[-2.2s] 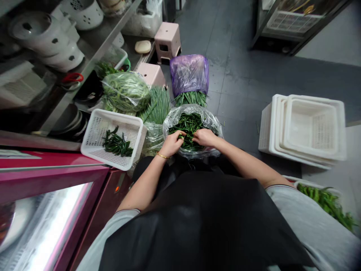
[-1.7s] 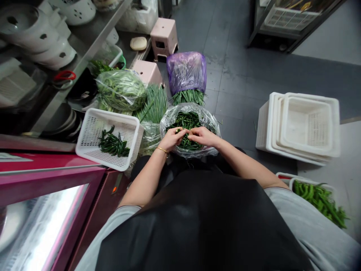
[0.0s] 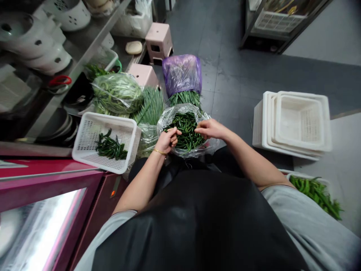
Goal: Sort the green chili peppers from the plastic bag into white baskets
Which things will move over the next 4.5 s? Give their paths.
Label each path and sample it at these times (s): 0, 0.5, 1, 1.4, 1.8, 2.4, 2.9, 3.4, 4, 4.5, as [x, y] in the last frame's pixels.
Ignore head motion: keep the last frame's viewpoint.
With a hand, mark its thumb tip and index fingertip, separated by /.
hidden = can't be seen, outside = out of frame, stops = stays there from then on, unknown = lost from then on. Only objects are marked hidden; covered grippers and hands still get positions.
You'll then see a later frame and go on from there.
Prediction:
bunch of green chili peppers: [170, 134] [170, 137] [182, 144] [177, 139] [167, 145] [168, 140] [184, 134] [186, 147] [178, 136] [175, 137]
left hand: [180, 125]/[180, 132] [182, 134]/[181, 139] [189, 138]/[187, 139] [188, 136]/[184, 140] [172, 135]/[170, 140] [176, 131]/[177, 136] [195, 136]/[193, 137] [193, 151]/[187, 153] [188, 138]/[186, 135] [188, 138]/[183, 139]
right hand: [194, 130]/[197, 133] [198, 113]/[203, 115] [188, 144]/[193, 148] [191, 143]/[194, 143] [190, 153]/[188, 149] [191, 149]/[189, 149] [190, 130]/[193, 131] [186, 142]/[192, 146] [191, 129]/[191, 130] [191, 127]/[191, 127]

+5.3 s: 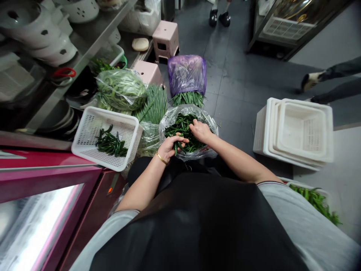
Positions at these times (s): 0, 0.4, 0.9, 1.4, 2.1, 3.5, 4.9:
bunch of green chili peppers: [177, 144] [173, 133] [170, 135] [186, 148] [177, 133] [177, 152] hidden
left hand: [184, 139]/[181, 138] [186, 138]/[183, 135] [182, 133]/[178, 134] [190, 149]/[191, 147] [188, 134]/[185, 133] [184, 146]/[182, 143] [172, 141]/[171, 147]
right hand: [193, 129]/[192, 129] [196, 128]/[193, 127] [195, 133]/[195, 133] [192, 148]/[196, 151] [189, 139]/[192, 139] [184, 141]/[191, 148] [191, 136]/[188, 134]

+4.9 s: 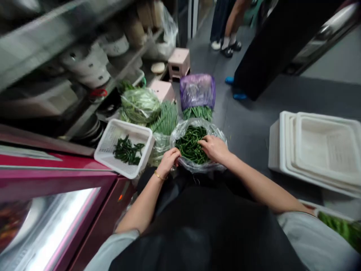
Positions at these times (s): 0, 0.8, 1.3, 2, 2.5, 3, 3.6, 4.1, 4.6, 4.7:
bunch of green chili peppers: hidden [177, 140] [175, 140] [171, 141] [188, 144] [180, 155] [180, 138] [162, 150] [176, 146] [171, 152]
left hand: [180, 144]/[179, 150] [183, 140]/[186, 140] unknown
right hand: [198, 139]/[196, 137] [197, 135]/[193, 138] [188, 136]/[188, 133] [192, 144]/[196, 142] [193, 148]/[196, 152] [191, 139]/[191, 148] [186, 135]/[184, 136] [188, 139]/[188, 134] [185, 133]/[188, 138] [186, 133]/[189, 138]

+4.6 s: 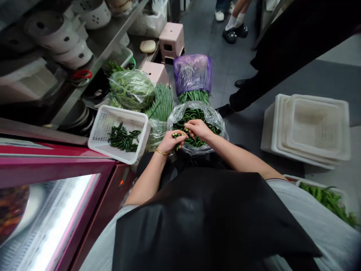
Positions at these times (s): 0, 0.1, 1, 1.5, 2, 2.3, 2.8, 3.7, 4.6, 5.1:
bunch of green chili peppers: [177, 137] [172, 143] [176, 127] [191, 130] [179, 134] [182, 130] [167, 116] [176, 132] [171, 134] [176, 137]
left hand: [186, 138]/[185, 140] [183, 139]/[183, 140] [186, 128]/[184, 124] [199, 134]/[197, 127] [182, 137]/[183, 134] [184, 130]/[188, 129] [170, 120]/[168, 118] [186, 131]/[179, 131] [180, 129]/[178, 132] [187, 133]/[184, 135]
right hand: [184, 124]/[188, 129] [185, 124]/[189, 129] [190, 121]/[190, 124] [196, 126]/[194, 131] [186, 128]/[187, 128] [192, 130]/[193, 132] [188, 122]/[188, 121] [201, 134]/[203, 135] [200, 130]/[203, 131] [204, 140]/[206, 139]

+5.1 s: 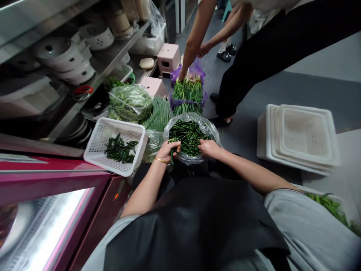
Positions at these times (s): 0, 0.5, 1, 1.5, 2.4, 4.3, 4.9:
bunch of green chili peppers: [172, 148] [174, 146] [181, 141] [176, 144] [173, 150] hidden hidden
left hand: [182, 144]/[180, 145] [184, 144]/[181, 144] [188, 143]/[187, 137] [183, 141]/[182, 140] [176, 143]/[175, 141] unknown
right hand: [200, 149]/[202, 148] [193, 147]/[196, 152] [190, 143]/[189, 142] [187, 154]/[192, 159] [176, 135]/[178, 136] [203, 114]/[197, 107] [195, 135]/[193, 136]

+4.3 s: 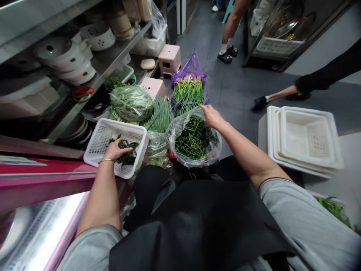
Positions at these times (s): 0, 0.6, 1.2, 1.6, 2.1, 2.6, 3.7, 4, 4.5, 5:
bunch of green chili peppers: hidden [193, 142] [170, 126] [189, 151] [191, 171] [187, 133] [175, 133] [181, 137] [178, 150] [179, 148]
right hand: [205, 116]/[199, 109] [197, 138]/[195, 138] [193, 136]/[195, 136] [188, 142]/[195, 151] [193, 143]/[200, 151] [195, 132]/[196, 132] [193, 132]/[195, 129] [191, 137]/[194, 136] [187, 149]/[188, 152] [189, 136]/[191, 137]

